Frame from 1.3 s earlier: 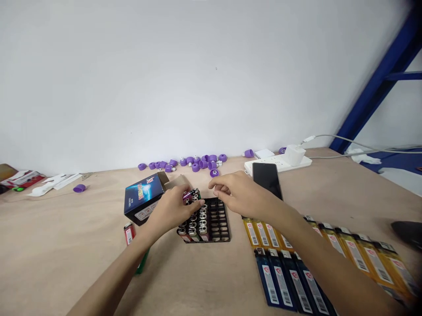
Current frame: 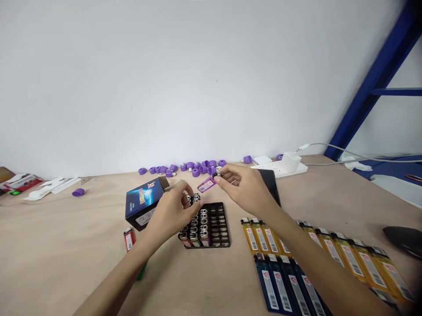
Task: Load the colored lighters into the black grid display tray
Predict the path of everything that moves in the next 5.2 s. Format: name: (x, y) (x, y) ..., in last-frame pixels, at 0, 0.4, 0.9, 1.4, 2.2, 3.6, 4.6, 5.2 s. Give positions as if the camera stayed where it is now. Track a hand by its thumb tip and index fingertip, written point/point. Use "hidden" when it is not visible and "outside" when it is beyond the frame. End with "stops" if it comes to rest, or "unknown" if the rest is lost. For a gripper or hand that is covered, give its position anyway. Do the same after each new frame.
purple lighter: (208, 184) (209, 210) (207, 210) hidden hidden hidden hidden hidden
purple lighter: hidden hidden hidden hidden hidden outside (220, 172) (204, 202)
purple lighter: hidden hidden hidden hidden hidden outside (189, 194) (190, 199)
left hand: (203, 202)/(193, 200) (205, 209)/(194, 202) (205, 209)/(194, 202) (202, 207)/(192, 201) (200, 203)/(192, 202) (195, 220)/(183, 220) (191, 195)/(191, 205) (204, 202)/(191, 207)
right hand: (215, 179)/(215, 182) (211, 202)/(215, 209) (209, 207)/(212, 212) (214, 200)/(211, 209) (218, 183)/(212, 191) outside (219, 166)/(221, 166) (205, 198)/(205, 201)

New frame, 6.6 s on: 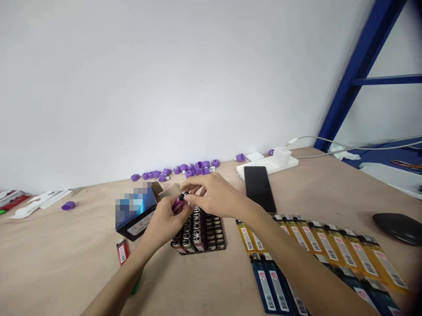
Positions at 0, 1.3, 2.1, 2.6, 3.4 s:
purple lighter: (179, 203) (199, 210) (199, 209) (200, 208) hidden
left hand: (194, 200)/(182, 213) (194, 201)/(184, 205) stops
right hand: (187, 196)/(177, 191) (198, 198)/(202, 208) (196, 198)/(198, 208) (194, 198)/(199, 209) (195, 187)/(199, 195)

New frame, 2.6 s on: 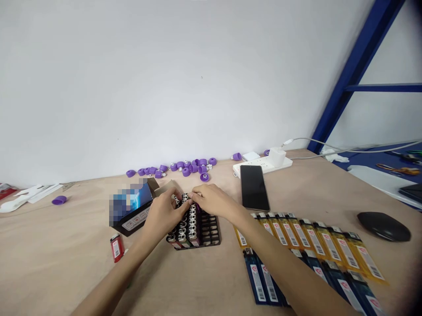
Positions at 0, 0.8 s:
right hand: (190, 194)/(196, 205) (192, 184)/(196, 191)

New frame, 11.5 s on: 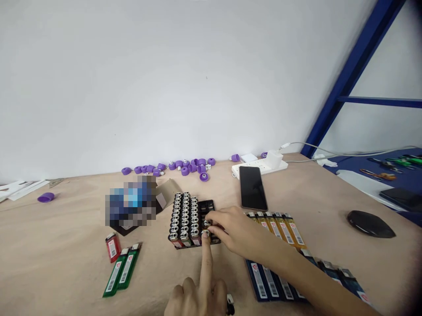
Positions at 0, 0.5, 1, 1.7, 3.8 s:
yellow lighter: hidden hidden (225, 258) (211, 215) hidden
yellow lighter: hidden hidden (210, 270) (197, 226) hidden
right hand: (211, 226)/(209, 232) (224, 220)/(217, 229) (227, 235)/(229, 244) (213, 215)/(213, 220) (205, 234)/(201, 217)

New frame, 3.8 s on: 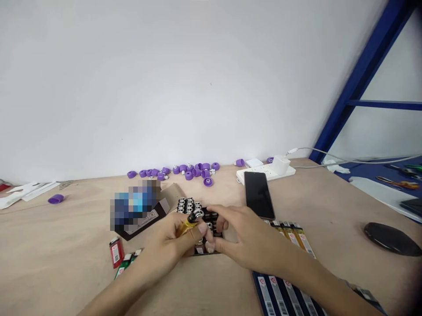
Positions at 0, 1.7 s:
right hand: (209, 244)/(205, 225) (227, 229)/(205, 202)

